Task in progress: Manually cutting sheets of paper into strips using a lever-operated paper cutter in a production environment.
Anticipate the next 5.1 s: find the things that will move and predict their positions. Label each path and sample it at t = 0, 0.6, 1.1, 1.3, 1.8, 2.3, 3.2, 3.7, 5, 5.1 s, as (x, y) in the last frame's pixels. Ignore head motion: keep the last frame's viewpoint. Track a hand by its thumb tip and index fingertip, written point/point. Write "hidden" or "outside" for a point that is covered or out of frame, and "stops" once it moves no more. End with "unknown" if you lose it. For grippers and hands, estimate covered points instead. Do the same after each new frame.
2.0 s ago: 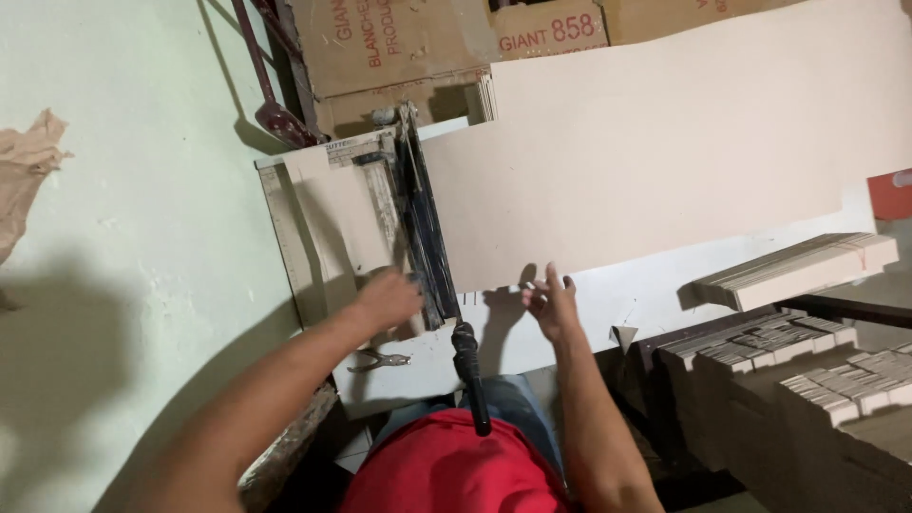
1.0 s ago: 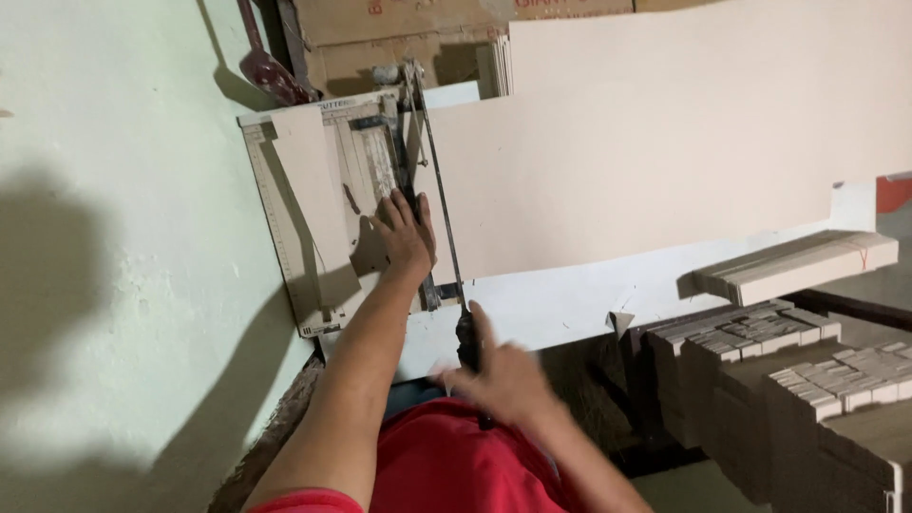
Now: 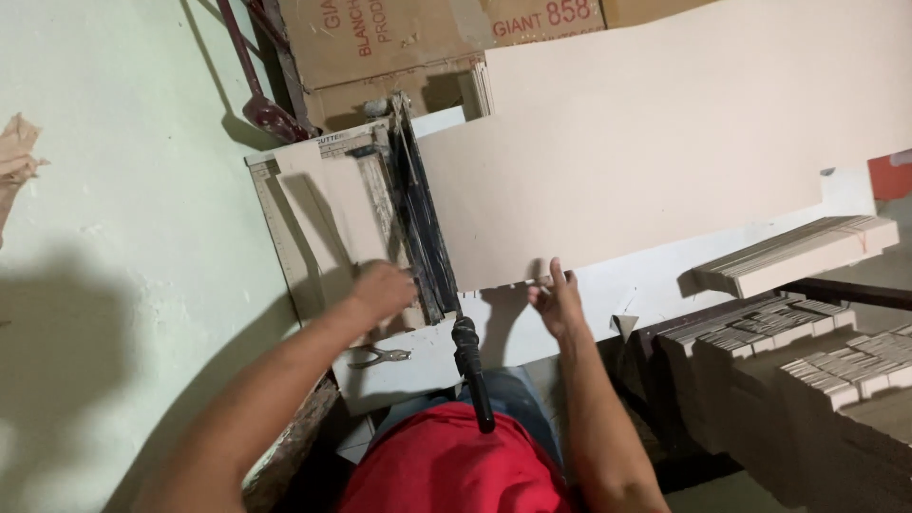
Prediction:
large beige paper sheet: (616, 182) (594, 183) (597, 177) (602, 183) (602, 183) (605, 201) (592, 179) stops
beige paper strip: (353, 221) (314, 214) (314, 214) (314, 214) (314, 214) hidden hidden hidden hidden hidden
beige paper strip: hidden hidden hidden (421, 208) (424, 220) (321, 222) (316, 216) (316, 216) hidden hidden
beige paper strip: hidden hidden hidden hidden hidden hidden (421, 210) (419, 218) (325, 217) (325, 217)
left hand: (400, 298)/(396, 307) (435, 272)/(417, 221) (425, 274)/(413, 214) (430, 273)/(414, 215) (438, 280)/(443, 272) (369, 287)/(364, 277) (419, 270)/(415, 212) (419, 244)/(433, 239) (384, 305)/(376, 299) (385, 285)/(380, 269)
right hand: (555, 261)/(563, 273) (517, 278)/(517, 279) (455, 373)/(467, 318) (475, 358)/(470, 315) (509, 287)/(507, 291) (550, 278)/(558, 286) (463, 358)/(473, 316) (507, 286)/(495, 289) (521, 270)/(519, 269) (522, 270)/(520, 269)

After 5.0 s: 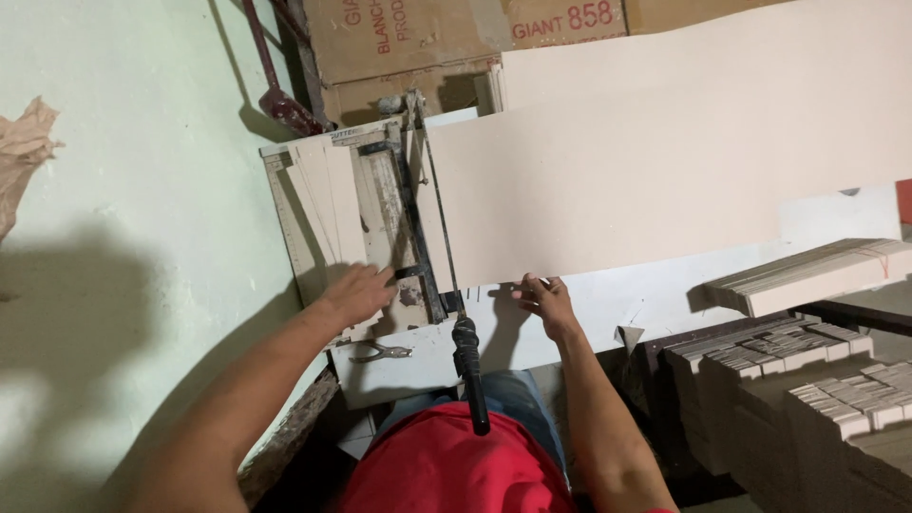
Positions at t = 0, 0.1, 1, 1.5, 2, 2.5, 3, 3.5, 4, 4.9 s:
large beige paper sheet: (598, 188) (598, 186) (587, 185) (591, 186) (591, 186) (588, 179) (604, 183) (606, 191) (606, 220) (569, 212)
beige paper strip: hidden hidden hidden (433, 209) (436, 210) (330, 208) (319, 208) stops
left hand: (387, 302)/(379, 296) (389, 282)/(384, 267) (438, 271)/(424, 211) (436, 269)/(424, 212) (437, 244)/(447, 248) (394, 293)/(382, 295) (373, 286)/(370, 271) (410, 289)/(409, 272) (415, 272)/(414, 253) (422, 261)/(409, 228)
right hand: (527, 276)/(524, 274) (527, 275)/(525, 274) (516, 278)/(519, 290) (462, 365)/(474, 321) (483, 309)/(479, 284) (449, 293)/(450, 274) (568, 271)/(576, 282) (540, 269)/(546, 270) (542, 304)/(549, 311) (510, 299)/(510, 313)

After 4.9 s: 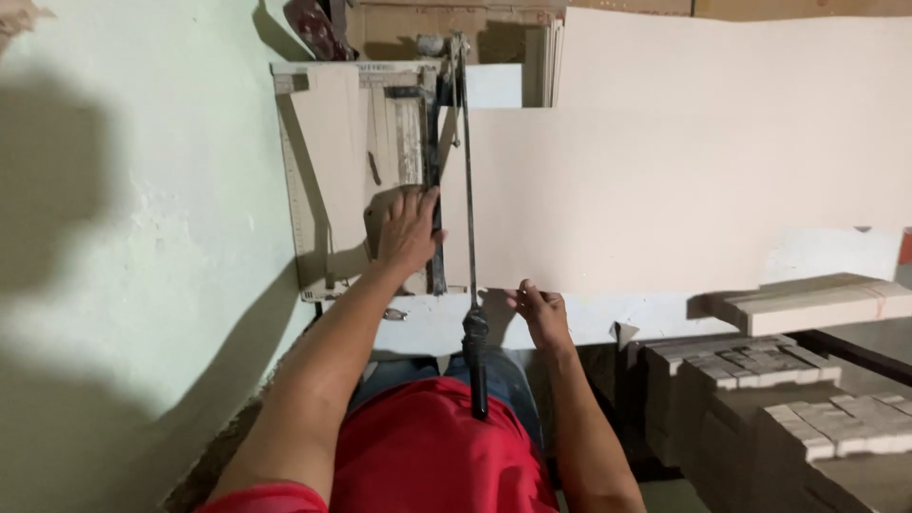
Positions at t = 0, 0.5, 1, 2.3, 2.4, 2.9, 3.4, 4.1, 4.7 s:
large beige paper sheet: (601, 200) (609, 182) (618, 186) (634, 187) (636, 184) (779, 167) (722, 219) (690, 204) (627, 236)
left hand: (445, 229)/(435, 190) (449, 237)/(445, 172) (446, 238)/(446, 173) (375, 219)/(325, 171) (367, 214)/(308, 172) (372, 221)/(322, 182) (398, 306)/(360, 270) (394, 347)/(374, 306) (409, 333)/(406, 300)
right hand: (524, 280)/(522, 295) (515, 259)/(508, 279) (461, 336)/(478, 295) (590, 270)/(599, 280) (610, 259)/(603, 274) (844, 275)/(835, 278) (903, 155)/(899, 165) (616, 271)/(619, 276) (557, 295)/(562, 296)

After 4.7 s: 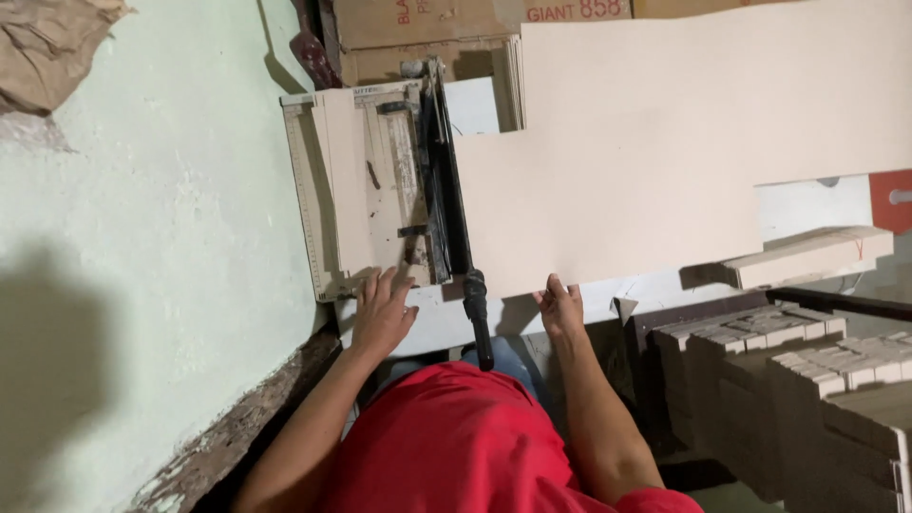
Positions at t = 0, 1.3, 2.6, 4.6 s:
large beige paper sheet: (606, 207) (567, 152) (577, 154) (577, 154)
beige paper strip: hidden hidden (447, 179) (342, 160)
left hand: (416, 309)/(411, 280) (446, 222)/(437, 177) (437, 184)/(430, 173) (446, 230)/(438, 175)
right hand: (553, 275)/(558, 276) (518, 241)/(519, 242) (479, 277)/(485, 262) (472, 318)/(477, 277)

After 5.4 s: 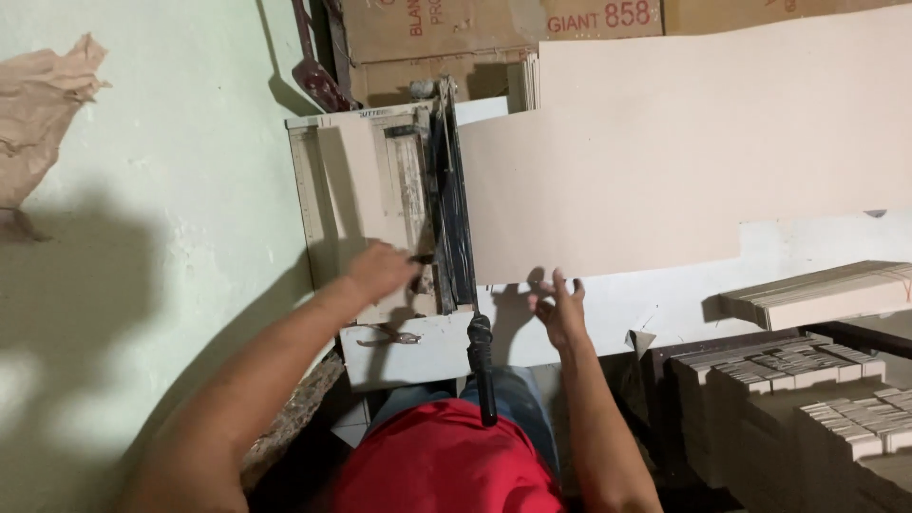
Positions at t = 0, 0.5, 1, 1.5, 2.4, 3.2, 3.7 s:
large beige paper sheet: (601, 188) (583, 191) (583, 186) (589, 190) (587, 199) (574, 192) (578, 188)
beige paper strip: (365, 192) (341, 186) (341, 186) (341, 186) hidden hidden hidden
beige paper strip: hidden hidden hidden (452, 197) (348, 195) (349, 187) (349, 187)
left hand: (400, 280)/(398, 279) (440, 258)/(438, 212) (450, 270)/(441, 202) (452, 265)/(446, 204) (372, 263)/(371, 262) (453, 264)/(439, 213) (453, 267)/(455, 201)
right hand: (558, 271)/(571, 280) (531, 271)/(532, 279) (442, 356)/(486, 300) (473, 351)/(485, 311) (568, 267)/(569, 278) (462, 333)/(489, 299) (467, 360)/(496, 308)

